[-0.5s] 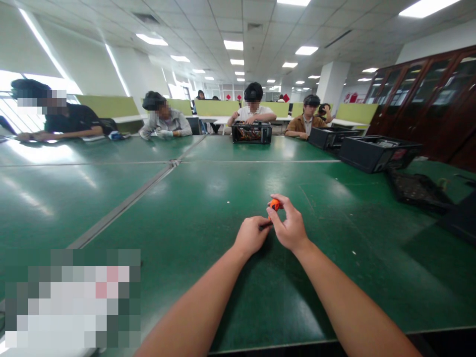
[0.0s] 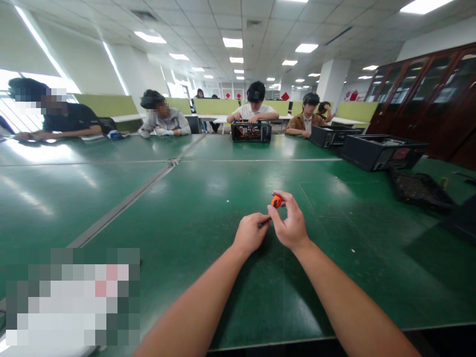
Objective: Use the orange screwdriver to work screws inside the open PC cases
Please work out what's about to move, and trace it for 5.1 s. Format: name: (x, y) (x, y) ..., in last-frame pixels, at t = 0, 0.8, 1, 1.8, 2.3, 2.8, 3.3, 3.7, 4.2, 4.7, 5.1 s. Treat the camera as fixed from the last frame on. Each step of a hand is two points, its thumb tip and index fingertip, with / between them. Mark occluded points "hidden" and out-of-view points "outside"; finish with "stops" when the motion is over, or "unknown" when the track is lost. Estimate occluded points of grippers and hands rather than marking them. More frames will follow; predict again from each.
left hand: (269, 224)/(275, 221) (268, 225)/(273, 226) (269, 224)/(275, 225) (269, 223)/(275, 222) (267, 218)/(271, 213) (267, 224)/(270, 223) (268, 231)/(273, 229) (269, 230)/(273, 228) (268, 227)/(272, 225) (269, 227)/(271, 227) (268, 219)/(269, 213)
right hand: (272, 208)/(273, 193) (267, 214)/(268, 189) (268, 213)/(266, 190) (269, 213)/(266, 194) (271, 211)/(273, 191) (270, 211)/(271, 190) (269, 214)/(268, 191) (270, 214)/(268, 191) (270, 213)/(270, 190) (269, 213)/(268, 191) (275, 207)/(281, 187)

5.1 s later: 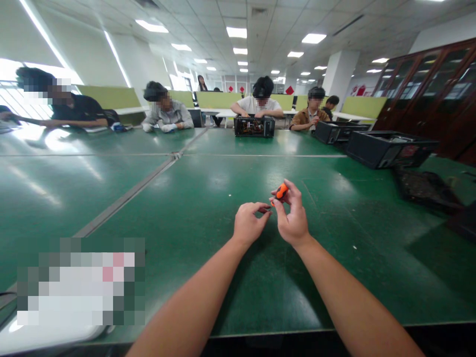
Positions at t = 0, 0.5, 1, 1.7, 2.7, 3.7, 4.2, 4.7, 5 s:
orange and black screwdriver: (280, 194) (272, 198) stops
left hand: (269, 214)/(270, 208) (271, 222)/(271, 224) (270, 222)/(270, 224) (270, 221)/(271, 223) (270, 217)/(272, 219) (270, 221)/(270, 225) (270, 221)/(270, 225) (270, 222)/(270, 226) (267, 222)/(255, 203)
right hand: (277, 202)/(284, 181) (271, 207)/(272, 186) (271, 208)/(271, 186) (271, 208)/(270, 186) (272, 206)/(274, 185) (271, 208)/(270, 186) stops

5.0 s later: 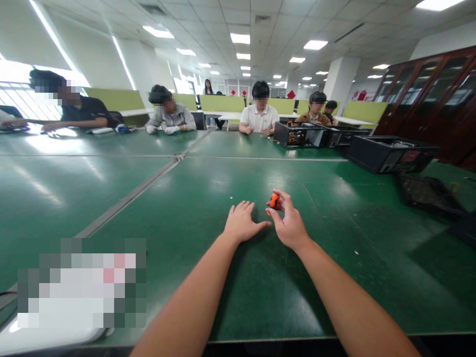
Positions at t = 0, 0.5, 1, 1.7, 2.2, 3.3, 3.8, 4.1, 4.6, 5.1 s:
orange and black screwdriver: (274, 202) (275, 202) (274, 202) (267, 213) (266, 217) hidden hidden hidden (415, 289) (399, 293)
open black PC case with blue-green card: (468, 227) (468, 227) (468, 227) (468, 227) (468, 227) (399, 227) (351, 227) (287, 232) (287, 226) (287, 226)
round black CPU fan with holographic sticker: hidden hidden hidden hidden hidden hidden (345, 197) (345, 197) (301, 198) (305, 193)
left hand: (269, 225)/(257, 206) (254, 207)/(238, 197) (258, 218)/(245, 205) (256, 212)/(259, 224) (261, 216)/(269, 210) (454, 237)/(421, 214) (320, 210)/(322, 203) (238, 202)/(248, 193) (289, 216)/(301, 191) (287, 209)/(298, 184)
right hand: (272, 211)/(273, 191) (273, 210)/(275, 191) (272, 210)/(276, 191) (272, 216)/(266, 209) (263, 223)/(267, 227) unknown

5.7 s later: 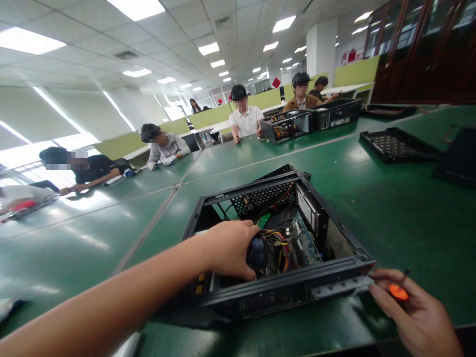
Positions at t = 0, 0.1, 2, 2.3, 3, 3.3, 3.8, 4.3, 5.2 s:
orange and black screwdriver: (398, 292) (396, 291) (248, 199) (254, 210) (255, 211) (253, 216) (258, 244) (263, 250) (244, 253)
open black PC case with blue-green card: (264, 253) (264, 253) (242, 252) (240, 249) (240, 249) (240, 249) (237, 255) stops
left hand: (255, 277)/(262, 234) (259, 282)/(264, 231) (171, 264)/(193, 261) unknown
right hand: (372, 288)/(370, 278) (370, 287)/(369, 276) (248, 202)/(245, 195) (252, 212)/(248, 212) (254, 214)/(250, 213) (257, 220)/(245, 216) (270, 252)/(249, 236) (274, 258)/(255, 245) (253, 258)/(235, 235)

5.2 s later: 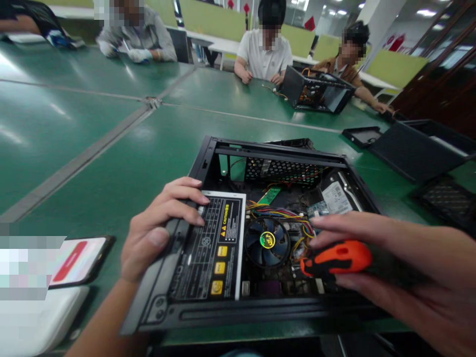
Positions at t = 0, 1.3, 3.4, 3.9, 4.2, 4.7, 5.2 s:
orange and black screwdriver: (327, 262) (277, 186) hidden hidden hidden hidden (422, 340)
open black PC case with blue-green card: (262, 238) (257, 241) (249, 235) outside hidden hidden hidden
open black PC case with red card: hidden hidden hidden hidden hidden (438, 284) (224, 199)
left hand: (171, 235)/(199, 229) (169, 234)/(200, 228) (243, 198)/(238, 195) (120, 129)/(122, 141) (6, 83)/(40, 79) (475, 325)/(428, 265) (224, 194)/(233, 153)
right hand: (335, 269)/(311, 226) (290, 192)/(271, 168) (294, 269)/(301, 210) (143, 201)/(176, 148) unknown

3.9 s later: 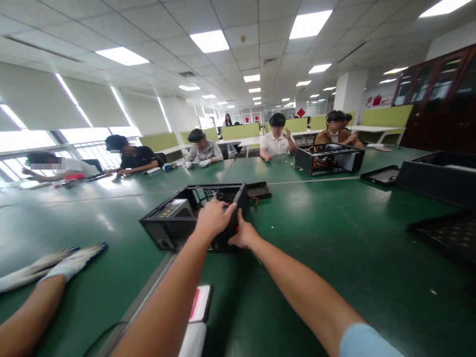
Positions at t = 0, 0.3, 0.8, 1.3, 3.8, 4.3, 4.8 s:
orange and black screwdriver: hidden hidden hidden outside (320, 207) (313, 213) (324, 226)
open black PC case with blue-green card: (197, 218) (146, 216) (308, 222) (308, 222) hidden hidden hidden
open black PC case with red card: hidden hidden outside (289, 239) hidden hidden hidden
black CPU fan with blue blades: hidden hidden hidden (291, 224) (304, 250) stops
left hand: (238, 205)/(232, 211) (226, 197)/(226, 193) outside (291, 232)/(287, 207) unknown

